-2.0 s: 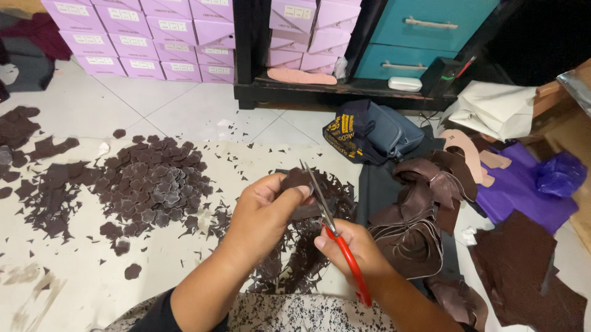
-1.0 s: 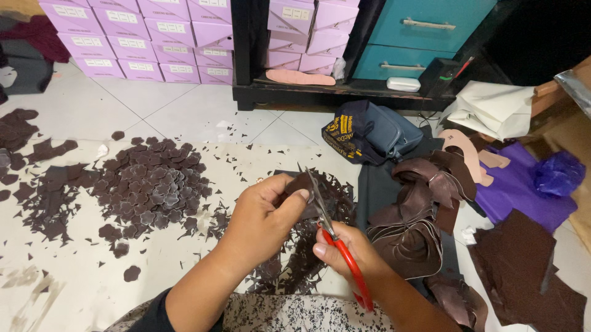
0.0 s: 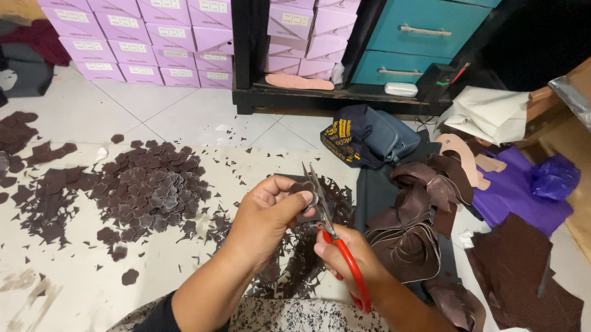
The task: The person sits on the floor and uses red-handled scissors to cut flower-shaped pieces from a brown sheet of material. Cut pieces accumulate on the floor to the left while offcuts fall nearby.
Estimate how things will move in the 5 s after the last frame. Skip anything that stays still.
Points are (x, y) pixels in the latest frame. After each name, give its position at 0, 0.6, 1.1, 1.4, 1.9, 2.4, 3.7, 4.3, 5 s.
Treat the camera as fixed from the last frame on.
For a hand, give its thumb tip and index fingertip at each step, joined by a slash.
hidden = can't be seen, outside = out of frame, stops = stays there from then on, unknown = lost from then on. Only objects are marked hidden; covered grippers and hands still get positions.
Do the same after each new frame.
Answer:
red-handled scissors: (331, 228) (332, 228) (330, 227) (329, 225) (329, 225) (335, 220) (333, 240) (327, 239) (331, 242)
left hand: (307, 195)/(304, 192) (304, 193)/(304, 186) (303, 192)/(300, 183) (302, 190)/(300, 181) (305, 194)/(302, 185) (308, 195)/(305, 188) (267, 251)/(269, 246) (263, 261)/(264, 261) (278, 281)/(263, 253)
right hand: (319, 246)/(326, 253) (320, 243)/(325, 252) (317, 238)/(322, 250) (317, 236)/(321, 248) (317, 236)/(320, 246) (320, 228)/(330, 246) (321, 255)/(347, 258) (314, 251)/(344, 251) (318, 257)/(347, 258)

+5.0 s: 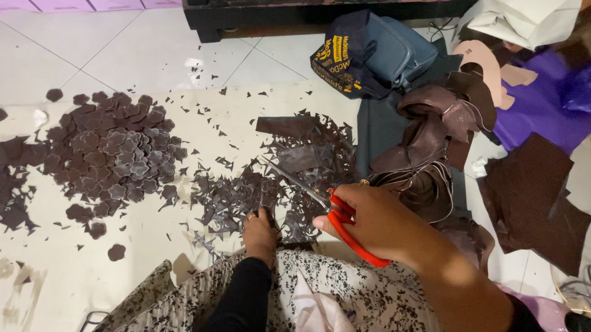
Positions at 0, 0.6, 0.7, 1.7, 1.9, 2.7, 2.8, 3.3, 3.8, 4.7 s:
red-handled scissors: (329, 205) (305, 194) (303, 195) (301, 199) (302, 200) (307, 202) (306, 203) (302, 191) (320, 144) (315, 183)
brown leather strip with flower outlines: (269, 198) (269, 198) (269, 198) (269, 198) (269, 198) (268, 209) (268, 209) (254, 202) (289, 171) (256, 215)
left hand: (278, 231)/(260, 205) (261, 218)/(261, 214) (259, 219)/(258, 215) (270, 231)/(258, 219) (271, 234)/(260, 224) (271, 227)/(255, 217) (271, 225)/(255, 220) (255, 202)/(247, 205) (287, 165)/(277, 163) (264, 168)/(275, 164)
right hand: (315, 225)/(348, 221) (295, 217)/(322, 200) (295, 216)/(322, 201) (295, 222)/(321, 207) (296, 221)/(321, 205) (303, 224)/(327, 208) (302, 223)/(327, 209) (296, 214)/(322, 202) (295, 147)/(304, 153) (288, 206)/(300, 193)

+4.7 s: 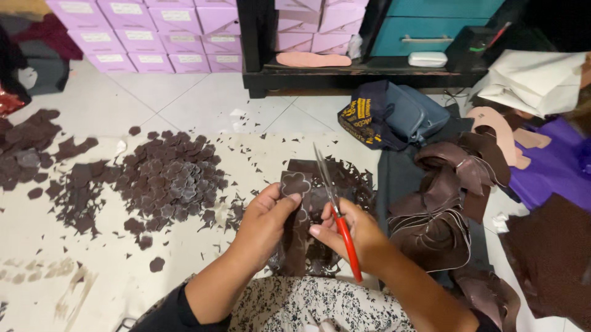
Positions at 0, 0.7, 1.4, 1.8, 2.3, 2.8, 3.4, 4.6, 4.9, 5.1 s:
red-handled scissors: (338, 214) (320, 222) (322, 221) (323, 220) (323, 221) (323, 221) (323, 221) (325, 222) stops
brown leather strip with flower outlines: (296, 219) (294, 226) (294, 228) (294, 226) (293, 225) (293, 225) (288, 224) (278, 227) (273, 228) (270, 228)
right hand: (313, 232)/(324, 223) (309, 238)/(310, 239) (315, 224)/(315, 244) (313, 223)/(318, 243) (316, 227)/(315, 241) (314, 228)/(315, 240) (313, 227)/(318, 241) (316, 238)/(322, 242) stops

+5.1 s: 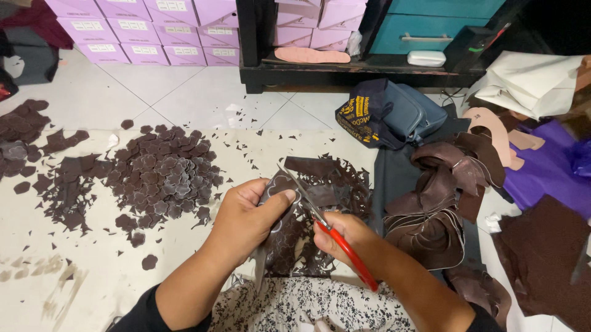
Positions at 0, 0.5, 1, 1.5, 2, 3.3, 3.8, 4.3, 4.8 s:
red-handled scissors: (326, 224) (325, 226) (322, 228) (325, 230) (324, 222) (337, 191) (403, 130) (372, 139) (335, 180)
brown leather strip with flower outlines: (268, 228) (269, 228) (268, 231) (267, 232) (291, 229) (302, 207) (339, 131) (275, 152) (255, 151)
left hand: (288, 195)/(295, 199) (286, 194)/(293, 198) (289, 198)/(295, 203) (286, 200)/(293, 205) (293, 194)/(304, 199) (304, 219)/(308, 179) (357, 185)/(351, 171) (302, 153)/(327, 146) (300, 154)/(305, 158)
right hand: (315, 236)/(320, 241) (313, 236)/(319, 244) (313, 246)/(324, 246) (312, 245)/(325, 247) (313, 230)/(316, 238) (310, 207)/(307, 205) (366, 128)/(358, 127) (333, 155)/(332, 152) (311, 194)/(311, 198)

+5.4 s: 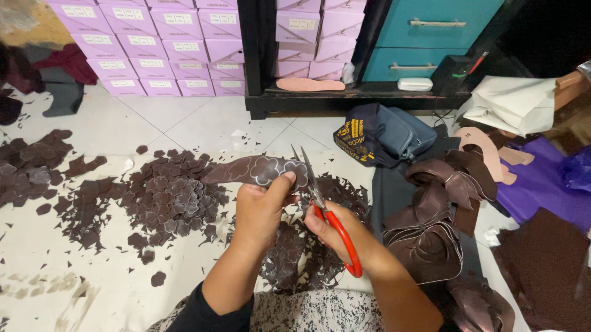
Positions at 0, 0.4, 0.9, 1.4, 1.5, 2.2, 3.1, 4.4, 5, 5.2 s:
brown leather strip with flower outlines: (258, 171) (256, 171) (255, 172) (254, 172) (252, 173) (266, 192) (247, 178) (254, 172) (254, 165) (258, 167)
left hand: (289, 174)/(292, 175) (288, 175)/(292, 175) (288, 175)/(293, 174) (285, 177)/(290, 177) (289, 177)/(292, 179) (299, 182)/(304, 186) (286, 176)/(291, 177) (294, 182)/(294, 186) (288, 175)/(286, 174) (288, 175)/(286, 174)
right hand: (308, 217)/(311, 226) (308, 224)/(313, 227) (317, 215)/(316, 230) (312, 220)/(318, 231) (313, 221)/(318, 231) (309, 211)/(300, 216) (311, 212)/(317, 232) (309, 215)/(314, 233) stops

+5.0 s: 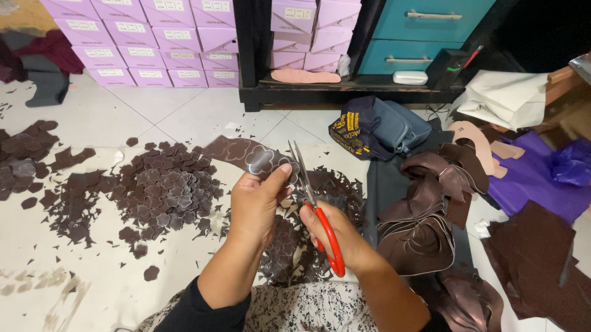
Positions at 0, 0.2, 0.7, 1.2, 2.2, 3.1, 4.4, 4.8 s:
red-handled scissors: (313, 203) (313, 203) (315, 204) (315, 205) (315, 206) (316, 204) (330, 204) (331, 206)
brown leather strip with flower outlines: (250, 157) (254, 159) (251, 158) (249, 154) (254, 157) (250, 154) (282, 168) (284, 168)
left hand: (285, 167)/(283, 166) (285, 167)/(283, 166) (285, 167)/(283, 165) (284, 166)/(282, 165) (285, 167)/(283, 165) (286, 168)/(284, 165) (310, 174)/(305, 172) (311, 175)/(306, 171)
right hand: (305, 208)/(307, 225) (306, 208)/(307, 226) (306, 207)/(310, 227) (306, 206)/(314, 229) (308, 211)/(311, 228) (308, 206)/(316, 228) (321, 206)/(335, 230) (321, 208)/(336, 232)

